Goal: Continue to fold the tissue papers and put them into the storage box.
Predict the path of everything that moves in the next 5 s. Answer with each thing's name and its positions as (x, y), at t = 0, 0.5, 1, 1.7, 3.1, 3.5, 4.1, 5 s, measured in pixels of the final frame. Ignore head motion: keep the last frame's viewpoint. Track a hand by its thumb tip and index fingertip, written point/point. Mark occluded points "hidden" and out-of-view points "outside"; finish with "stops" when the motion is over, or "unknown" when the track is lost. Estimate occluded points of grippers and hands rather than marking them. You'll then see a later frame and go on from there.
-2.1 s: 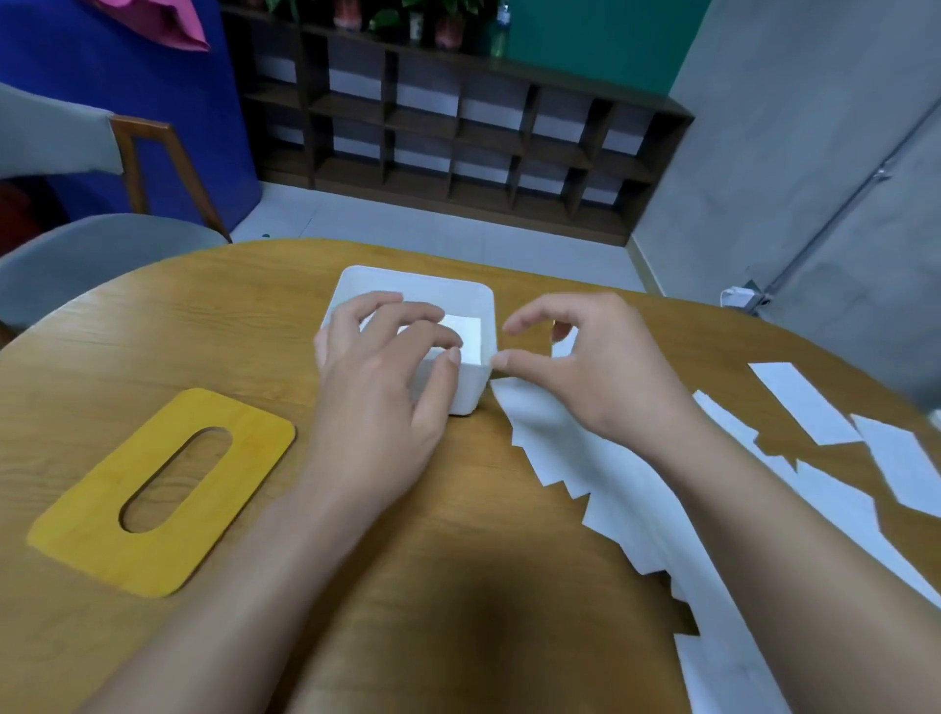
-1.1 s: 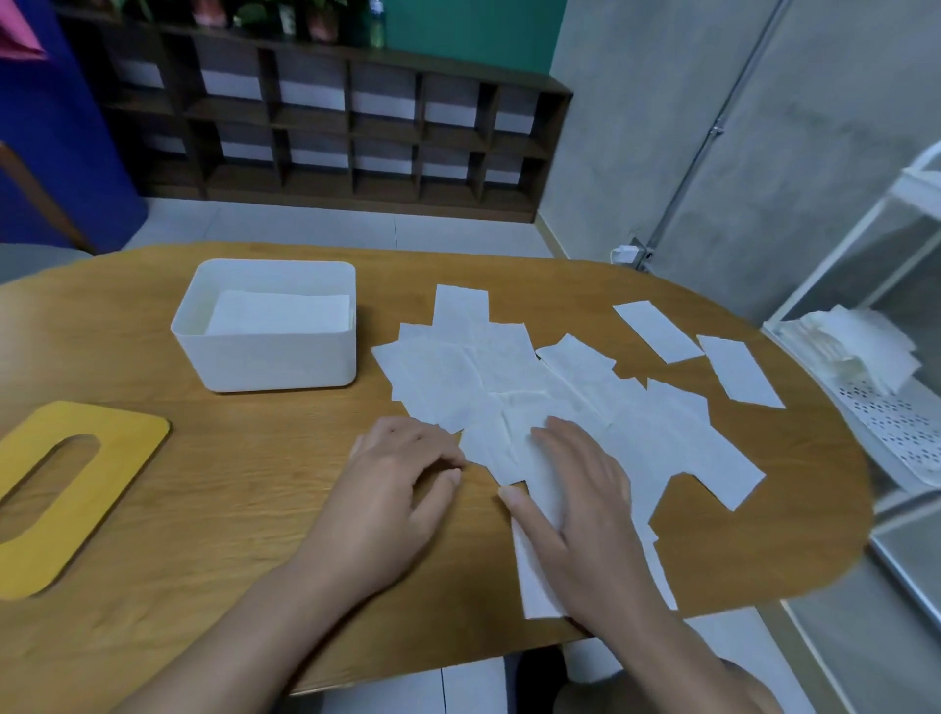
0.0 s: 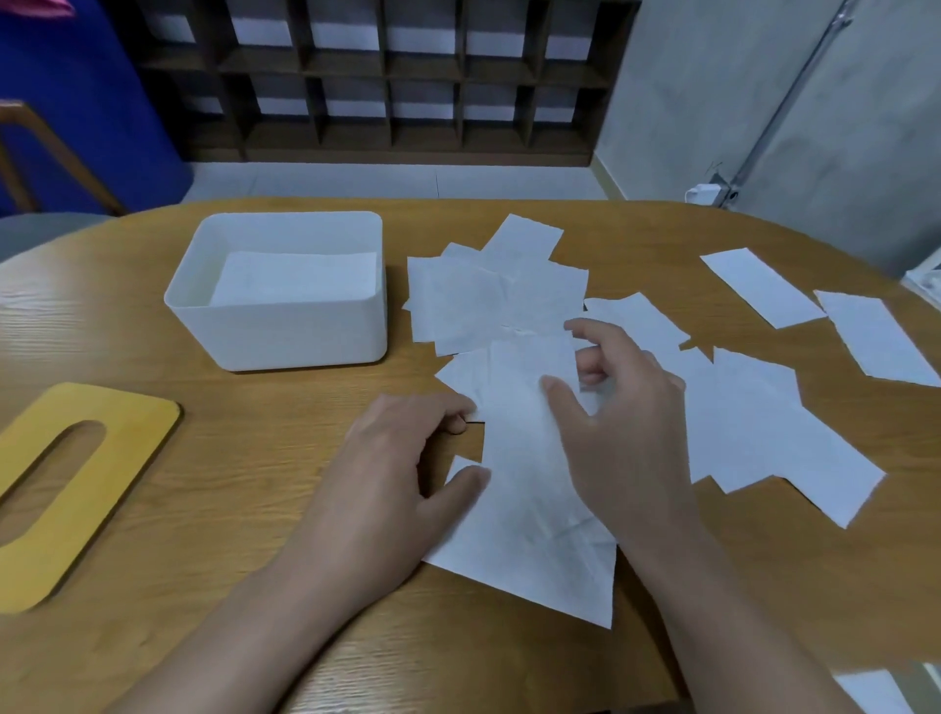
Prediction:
white tissue paper: (526, 420) (448, 438) (328, 484) (286, 506) (183, 585) stops
white tissue paper: (526, 559) (526, 559) (526, 559) (485, 529) (388, 466) (321, 473) (326, 492) (254, 496)
left hand: (484, 472)/(480, 413) (453, 430)/(461, 396) (289, 414)/(292, 430) (284, 439)/(294, 411) (321, 422)/(319, 429) (264, 432)/(255, 401) (294, 456)/(313, 414) (410, 385)/(425, 388)
right hand: (552, 372)/(575, 324) (479, 423)/(464, 413) (419, 425)/(412, 425) (413, 524)/(438, 503) (448, 440)/(446, 437) (394, 438)/(394, 441) (415, 440)/(420, 435) (463, 450)/(456, 454)

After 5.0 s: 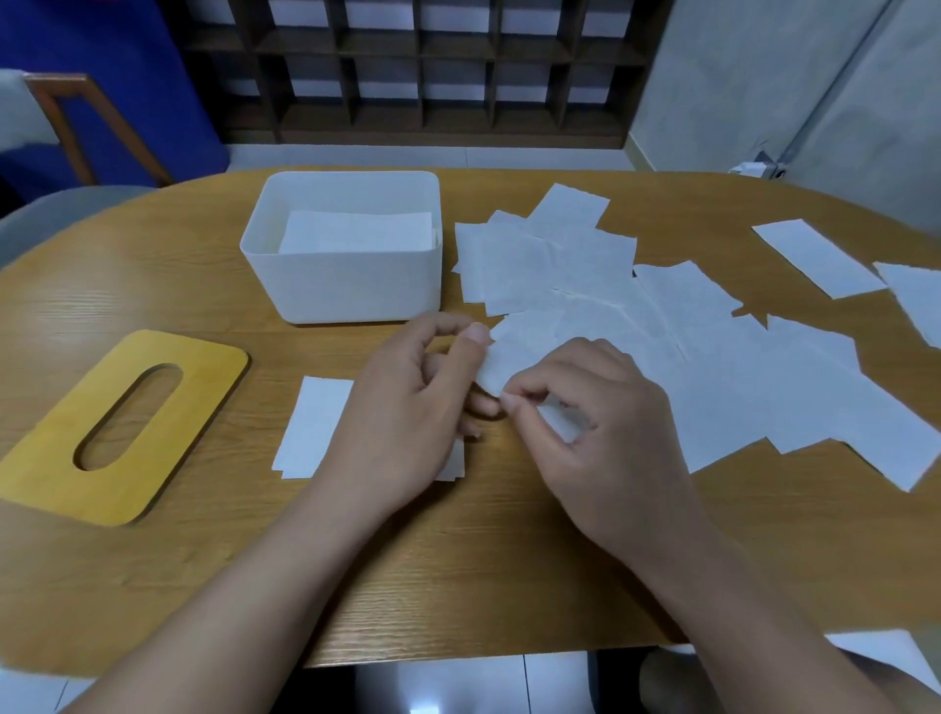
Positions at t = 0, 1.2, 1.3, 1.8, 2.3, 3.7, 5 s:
white tissue paper: (541, 375) (376, 429) (374, 428) (382, 438) (415, 372) (413, 359) (355, 226)
left hand: (478, 329)/(488, 335) (331, 409)/(330, 352) (329, 401)/(325, 343) (358, 437)/(353, 403) (381, 373)/(359, 330) (352, 371)/(308, 315) (345, 229)/(338, 205)
right hand: (523, 397)/(517, 399) (429, 402)/(442, 382) (431, 394)/(442, 368) (407, 433)/(435, 423) (454, 362)/(462, 342) (460, 355)/(485, 329) (418, 197)/(426, 208)

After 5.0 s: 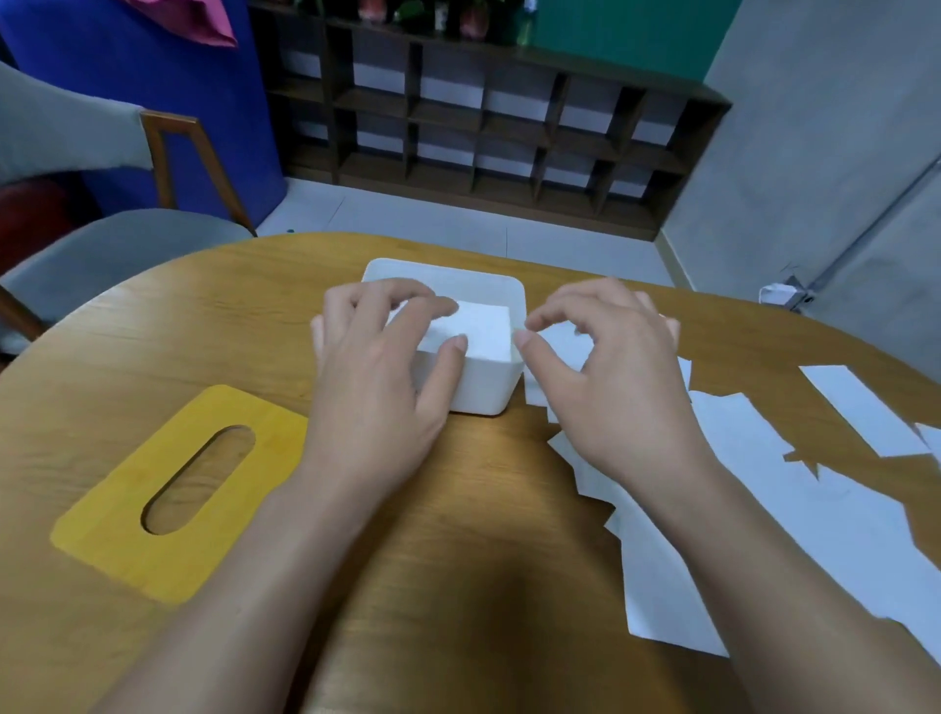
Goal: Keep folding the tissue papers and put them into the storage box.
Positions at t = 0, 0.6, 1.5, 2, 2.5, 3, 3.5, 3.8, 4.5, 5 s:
white tissue paper: hidden (689, 545) (683, 574) (688, 578) (629, 569) (495, 547) (456, 547) stops
white tissue paper: hidden hidden hidden (639, 634) (639, 634) (639, 634) (638, 590) (643, 593) (675, 559) (545, 543)
left hand: (451, 339)/(446, 313) (591, 513)/(599, 488) (571, 532)/(580, 525) (611, 533)/(620, 503) (542, 509)/(555, 463) (428, 502)/(438, 442) (553, 533)/(560, 488) (619, 573)/(597, 493) (635, 542)/(615, 502) (468, 468)/(475, 446)
right hand: (527, 325)/(530, 333) (626, 511)/(625, 510) (654, 566)/(642, 522) (663, 538)/(660, 539) (603, 508)/(609, 474) (578, 506)/(572, 483) (605, 506)/(613, 466) (599, 526)/(614, 458) (670, 476)/(671, 466) (588, 486)/(601, 438)

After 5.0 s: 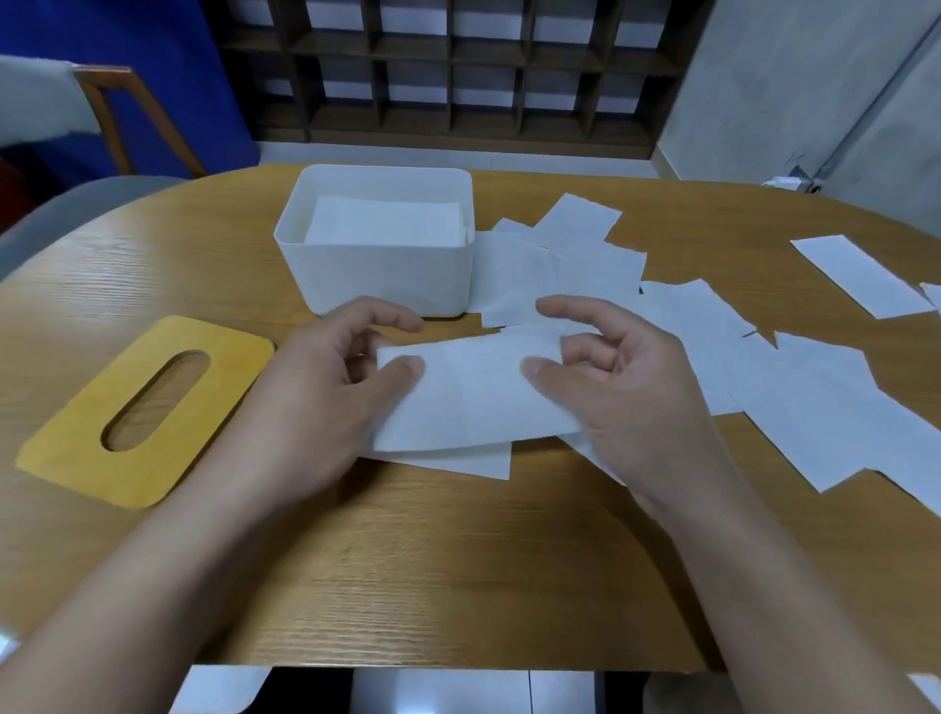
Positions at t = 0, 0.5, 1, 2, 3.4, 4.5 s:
white tissue paper: (470, 393) (427, 424) (385, 436) (385, 436) (385, 436) hidden
white tissue paper: hidden hidden (589, 382) (592, 373) (444, 406) (441, 418)
left hand: (414, 355)/(419, 332) (383, 380)/(391, 344) (492, 382)/(504, 356) (561, 364)/(558, 358) (394, 361)/(383, 352) (425, 411)/(399, 386)
right hand: (538, 357)/(548, 307) (497, 400)/(494, 369) (574, 373)/(583, 355) (600, 346)/(599, 359) (497, 386)/(507, 391) (461, 418)/(471, 375)

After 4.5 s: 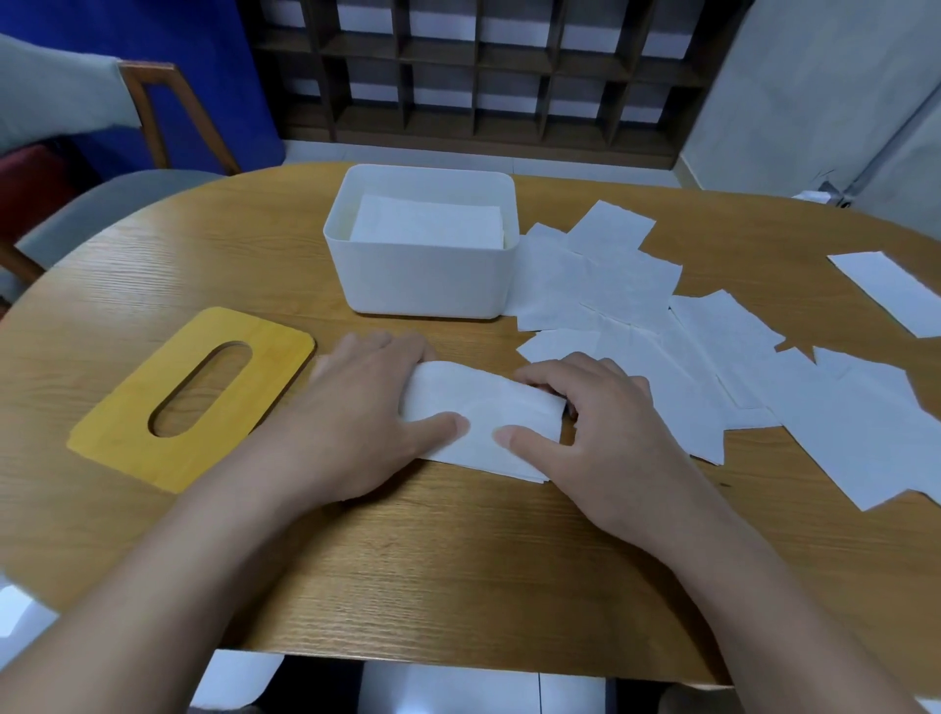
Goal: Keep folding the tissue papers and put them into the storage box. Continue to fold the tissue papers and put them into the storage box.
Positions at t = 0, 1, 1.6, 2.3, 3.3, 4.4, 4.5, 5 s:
white tissue paper: (482, 418) (504, 388) (511, 373) (505, 257) (435, 218) stops
white tissue paper: hidden hidden hidden hidden hidden (644, 404) (644, 408) (644, 381)
left hand: (466, 410)/(439, 385) (480, 389)/(464, 313) (466, 376)/(434, 309) (427, 263)/(437, 241) (400, 199)/(403, 201) (590, 405)/(601, 387) (592, 407)/(602, 396) (586, 399)/(601, 330)
right hand: (502, 419)/(510, 376) (532, 393)/(549, 341) (550, 376)/(560, 342) (559, 285)/(576, 274) (476, 206)/(489, 200) (634, 413)/(651, 386) (634, 414)/(647, 392) (654, 395)/(658, 406)

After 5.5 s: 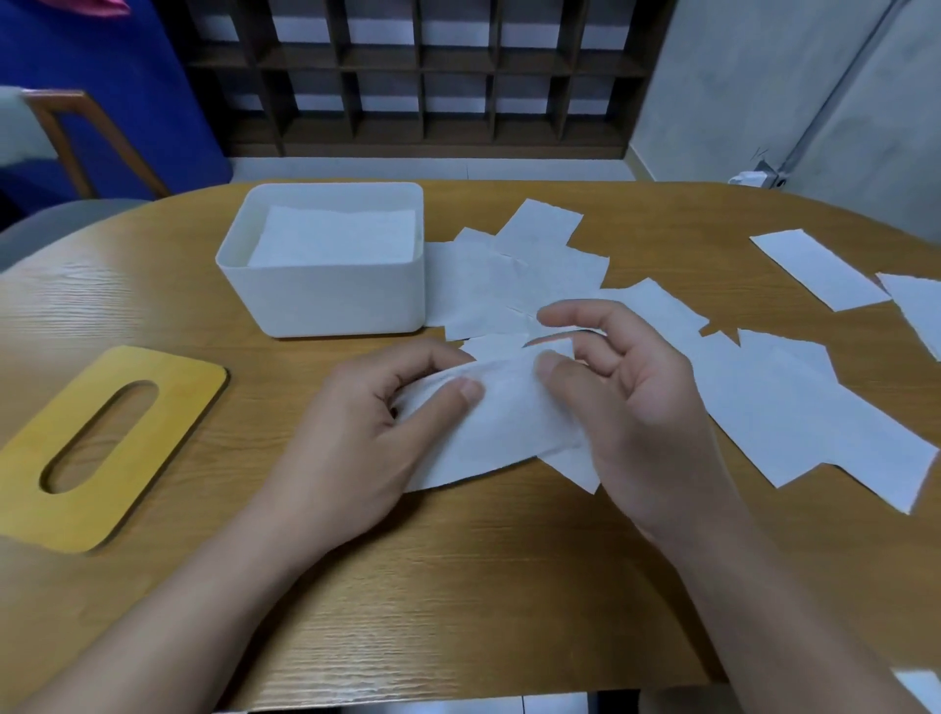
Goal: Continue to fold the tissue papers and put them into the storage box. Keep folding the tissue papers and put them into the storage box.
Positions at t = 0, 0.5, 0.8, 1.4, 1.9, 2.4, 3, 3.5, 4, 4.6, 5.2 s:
white tissue paper: (493, 415) (401, 483) (403, 483) (472, 501) (472, 501) (472, 501) (472, 501) hidden hidden hidden hidden
white tissue paper: hidden hidden hidden (540, 389) (542, 382) (492, 383) (417, 423) (398, 478) (448, 488) stops
white tissue paper: hidden hidden hidden hidden hidden hidden hidden (483, 367) (483, 367) (492, 375) (470, 392)
left hand: (467, 390)/(474, 401) (388, 426)/(376, 446) (388, 438)/(384, 418) (494, 436)/(506, 397) (501, 430)/(505, 392) (452, 393)/(452, 386) (373, 382)/(369, 383) (363, 441)/(352, 406) (434, 429)/(430, 407) (470, 423)/(473, 382) (449, 395)/(461, 372)
right hand: (546, 361)/(544, 332) (451, 436)/(456, 418) (456, 425)/(468, 404) (535, 384)/(541, 388) (543, 373)/(537, 383) (532, 359)/(522, 385) (498, 369)/(495, 357) (461, 432)/(456, 418) (516, 391)/(517, 388) (496, 402)/(501, 400) (482, 394)/(478, 399)

